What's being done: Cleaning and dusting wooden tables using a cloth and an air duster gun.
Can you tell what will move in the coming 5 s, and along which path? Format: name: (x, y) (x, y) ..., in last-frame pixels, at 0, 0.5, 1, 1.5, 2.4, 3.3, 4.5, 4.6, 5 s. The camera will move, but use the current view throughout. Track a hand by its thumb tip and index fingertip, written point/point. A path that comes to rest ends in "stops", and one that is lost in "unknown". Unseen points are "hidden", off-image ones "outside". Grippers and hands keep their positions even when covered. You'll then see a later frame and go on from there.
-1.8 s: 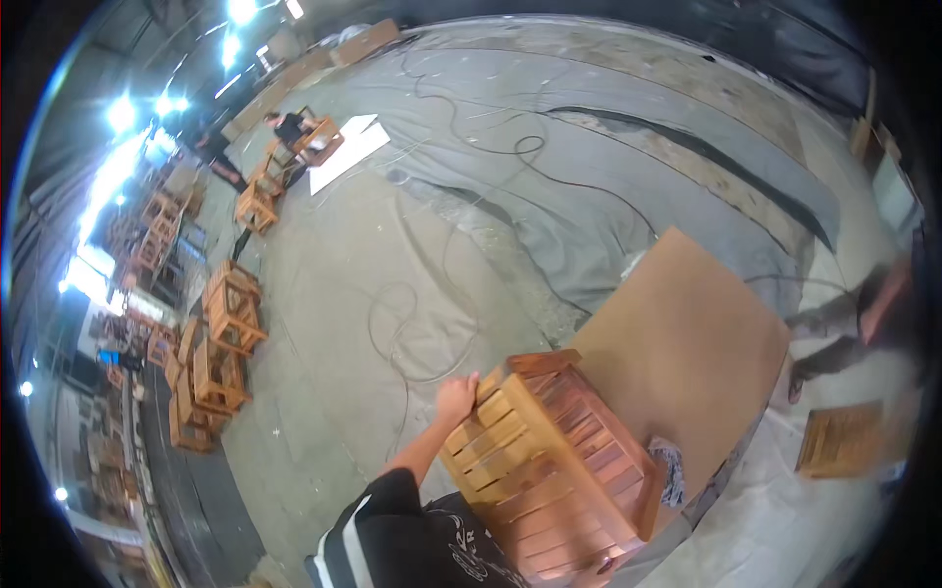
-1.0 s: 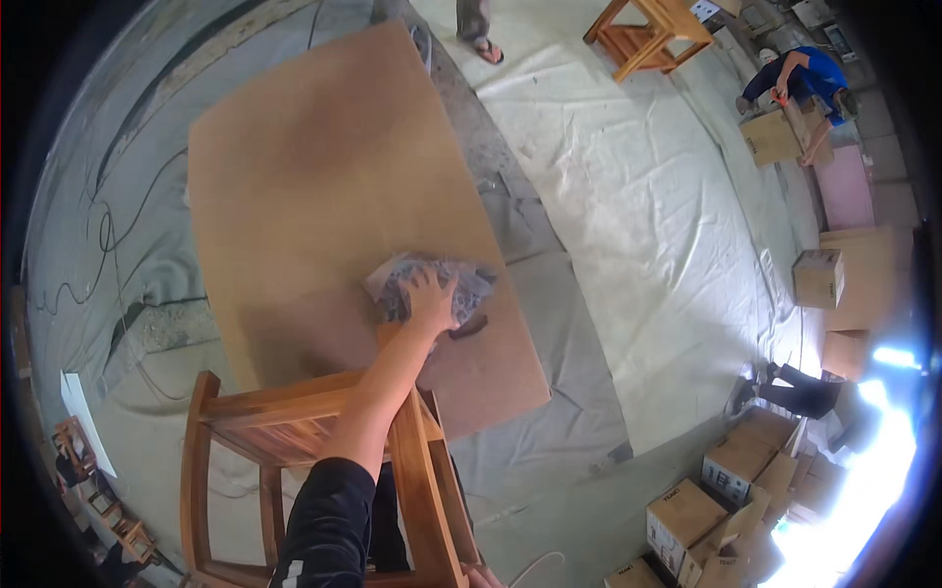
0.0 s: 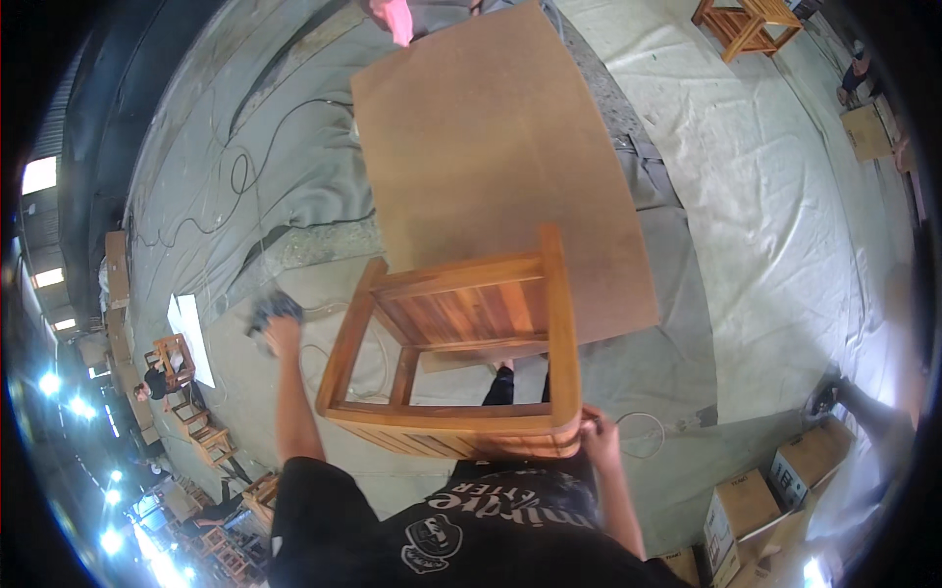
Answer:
slatted wooden side table: (456, 350) (470, 362) (443, 330) (470, 293) stops
grey patterned cloth: (274, 315) (394, 336) (371, 345) (373, 344) (422, 305) (450, 295) (466, 347) (464, 350) (464, 358)
air duster gun with hose: hidden (599, 325) (613, 347) (630, 321) (616, 388) (543, 169) (310, 290) (309, 289) (313, 280)
left hand: (282, 316)/(280, 320) (355, 331)/(370, 332) (339, 352)/(353, 343) (382, 354)/(395, 341) (430, 325)/(415, 308) (458, 312)/(443, 302) (476, 368)/(460, 345) (474, 376)/(460, 351) (467, 386)/(457, 354)
right hand: (581, 417)/(583, 405) (575, 289)/(580, 309) (611, 282)/(599, 313) (607, 302)/(609, 288) (634, 405)/(636, 390) (573, 155)/(570, 149) (309, 289)/(318, 279) (309, 287)/(317, 277) (311, 281)/(321, 272)

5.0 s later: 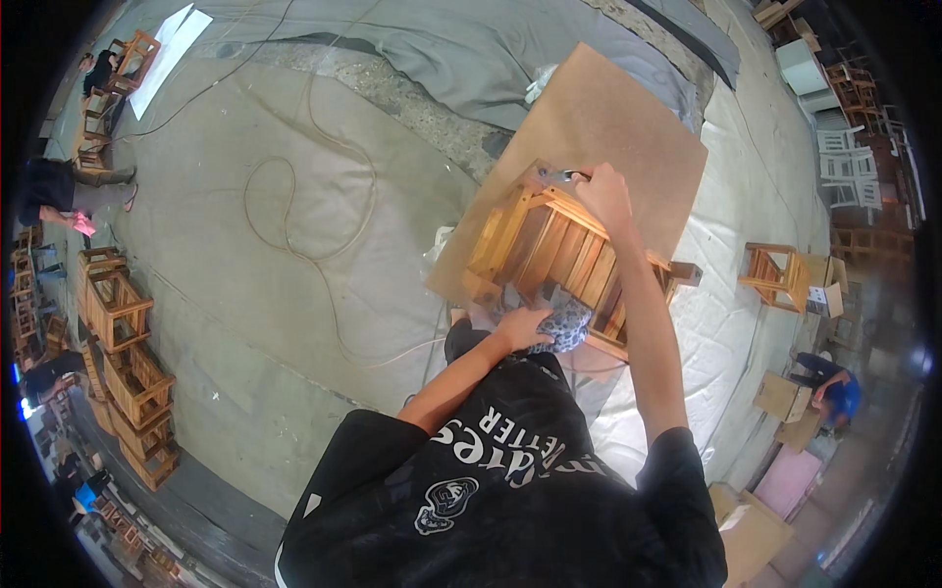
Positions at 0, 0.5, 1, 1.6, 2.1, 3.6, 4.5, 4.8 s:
grey patterned cloth: (553, 319) (553, 315) (543, 326) (410, 368) hidden (399, 414) (484, 322) (515, 340)
air duster gun with hose: (567, 176) (510, 322) (590, 368) (661, 383) (611, 381) (487, 335) (574, 407) (587, 412)
left hand: (550, 342)/(549, 312) (549, 335)/(550, 314) (524, 346)/(519, 321) (413, 375)/(393, 367) (413, 392)/(405, 383) (397, 425)/(385, 417) (493, 322)/(479, 312) (540, 348)/(535, 345)
right hand: (576, 179)/(578, 180) (515, 336)/(512, 318) (596, 384)/(599, 368) (663, 392)/(665, 386) (602, 390)/(601, 392) (485, 350)/(486, 350) (570, 422)/(570, 424) (591, 433)/(590, 434)

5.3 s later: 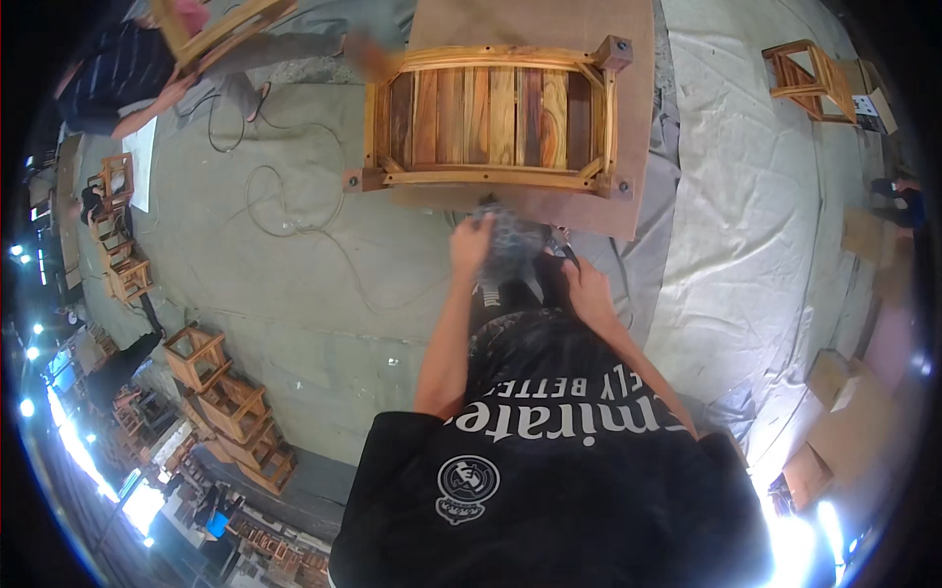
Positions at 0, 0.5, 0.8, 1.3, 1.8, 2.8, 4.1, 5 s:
grey patterned cloth: (508, 243) (425, 271) (398, 266) (419, 203) (444, 206) (400, 270) (433, 269) (409, 200)
air duster gun with hose: (567, 253) (463, 239) (453, 216) (444, 263) (496, 296) (605, 245) (514, 202) (483, 203)
left hand: (490, 220)/(476, 222) (414, 268)/(408, 267) (391, 267)/(374, 263) (401, 197)/(397, 196) (434, 187)/(440, 202) (405, 264)/(392, 256) (424, 292)/(415, 287) (407, 203)/(406, 200)
right hand: (565, 264)/(572, 271) (461, 243)/(470, 251) (438, 232)/(445, 242) (436, 278)/(451, 285) (497, 321)/(506, 333) (600, 258)/(605, 263) (515, 209)/(520, 208) (485, 210)/(494, 207)

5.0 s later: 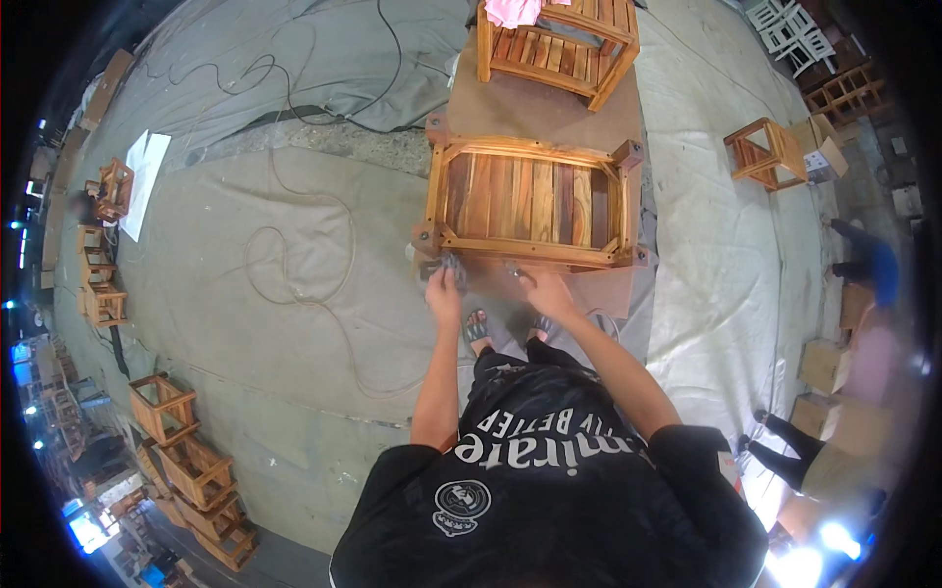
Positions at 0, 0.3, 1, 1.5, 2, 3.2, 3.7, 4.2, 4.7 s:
grey patterned cloth: (447, 269) (448, 265) (484, 271) (470, 278) (467, 326) (462, 269) (487, 270) (506, 274) (465, 282)
air duster gun with hose: (520, 273) (553, 288) (613, 321) (601, 319) (480, 299) (488, 314) (589, 331) (601, 327) (592, 324)
left hand: (447, 271)/(444, 270) (462, 259)/(460, 260) (458, 271)/(461, 264) (494, 270)/(496, 268) (460, 330)/(455, 331) (445, 255)/(447, 261) (492, 257)/(494, 267) (477, 262)/(477, 264) (437, 265)/(442, 263)
right hand: (523, 279)/(526, 278) (561, 299)/(563, 302) (617, 329)/(612, 328) (602, 325)/(602, 323) (479, 302)/(488, 306) (484, 319)/(481, 332) (590, 347)/(587, 354) (611, 344)/(614, 350) (593, 326)/(588, 340)

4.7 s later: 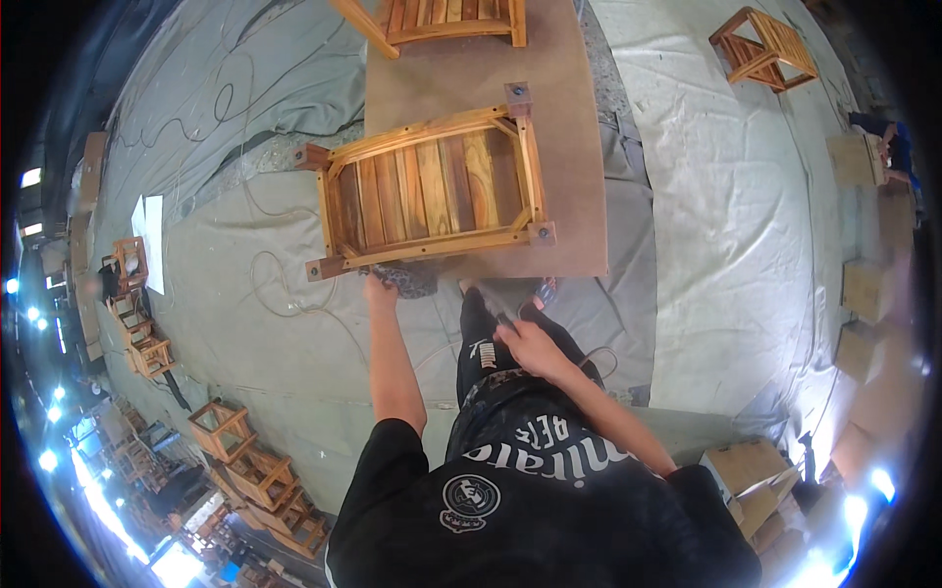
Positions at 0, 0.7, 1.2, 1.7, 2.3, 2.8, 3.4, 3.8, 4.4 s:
grey patterned cloth: (406, 278) (551, 260) (453, 264) (556, 267) (396, 268) (450, 311) (410, 301) (379, 273) (515, 267)
air duster gun with hose: (505, 322) (551, 327) (534, 336) (554, 342) (535, 290) (523, 274) (413, 299) (460, 300) (614, 330)
left hand: (374, 268)/(378, 266) (526, 250)/(529, 255) (446, 252)/(447, 252) (519, 248)/(527, 244) (388, 266)/(387, 266) (428, 313)/(427, 315) (401, 301)/(409, 301) (367, 270)/(365, 272) (491, 245)/(492, 254)
right hand: (501, 327)/(507, 339) (548, 348)/(548, 358) (535, 352)/(542, 362) (550, 347)/(553, 357) (524, 296)/(523, 309) (510, 276)/(508, 289) (406, 308)/(426, 306) (458, 317)/(476, 311) (607, 339)/(611, 350)

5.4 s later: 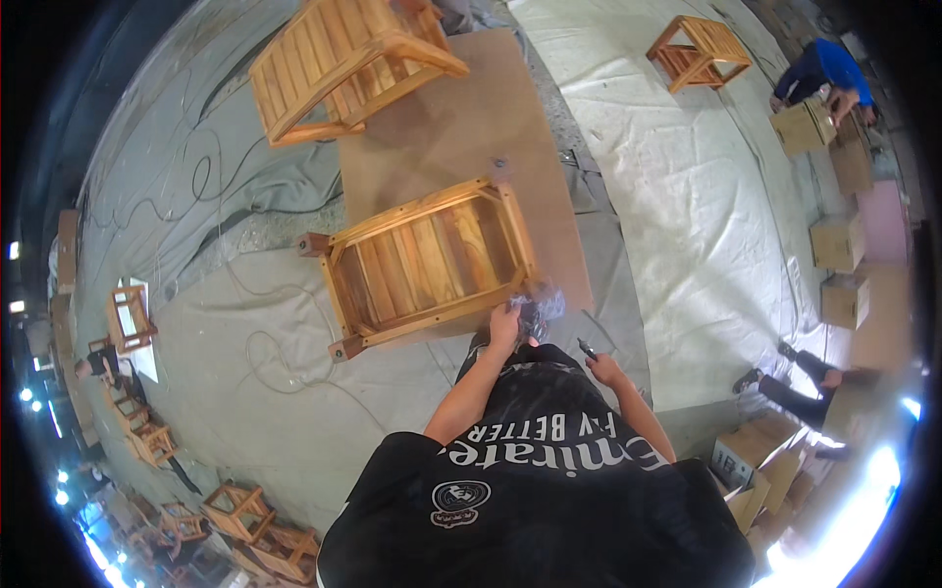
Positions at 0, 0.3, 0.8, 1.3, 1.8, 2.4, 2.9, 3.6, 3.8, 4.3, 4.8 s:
grey patterned cloth: (537, 309) (484, 335) (408, 356) (464, 309) (501, 299) hidden hidden hidden hidden hidden hidden
air duster gun with hose: (586, 348) (587, 340) (588, 329) (590, 315) (586, 319) (604, 342) (659, 387) (667, 362) (630, 366) (591, 380) (585, 370)
left hand: (517, 305)/(517, 302) (448, 330)/(452, 333) (425, 331)/(429, 340) (511, 282)/(502, 274) (498, 288)/(497, 280) (440, 304)/(431, 300) (434, 281)/(421, 283) (468, 265)/(454, 269) (419, 283)/(408, 286) stops
right hand: (586, 359)/(592, 363) (583, 348)/(589, 354) (584, 333)/(590, 342) (585, 320)/(591, 318) (585, 322)/(588, 326) (599, 344)/(599, 360) (654, 385)/(649, 390) (651, 365)/(652, 369) (625, 370)/(626, 369) (592, 381)/(590, 384) (585, 371)/(583, 372)

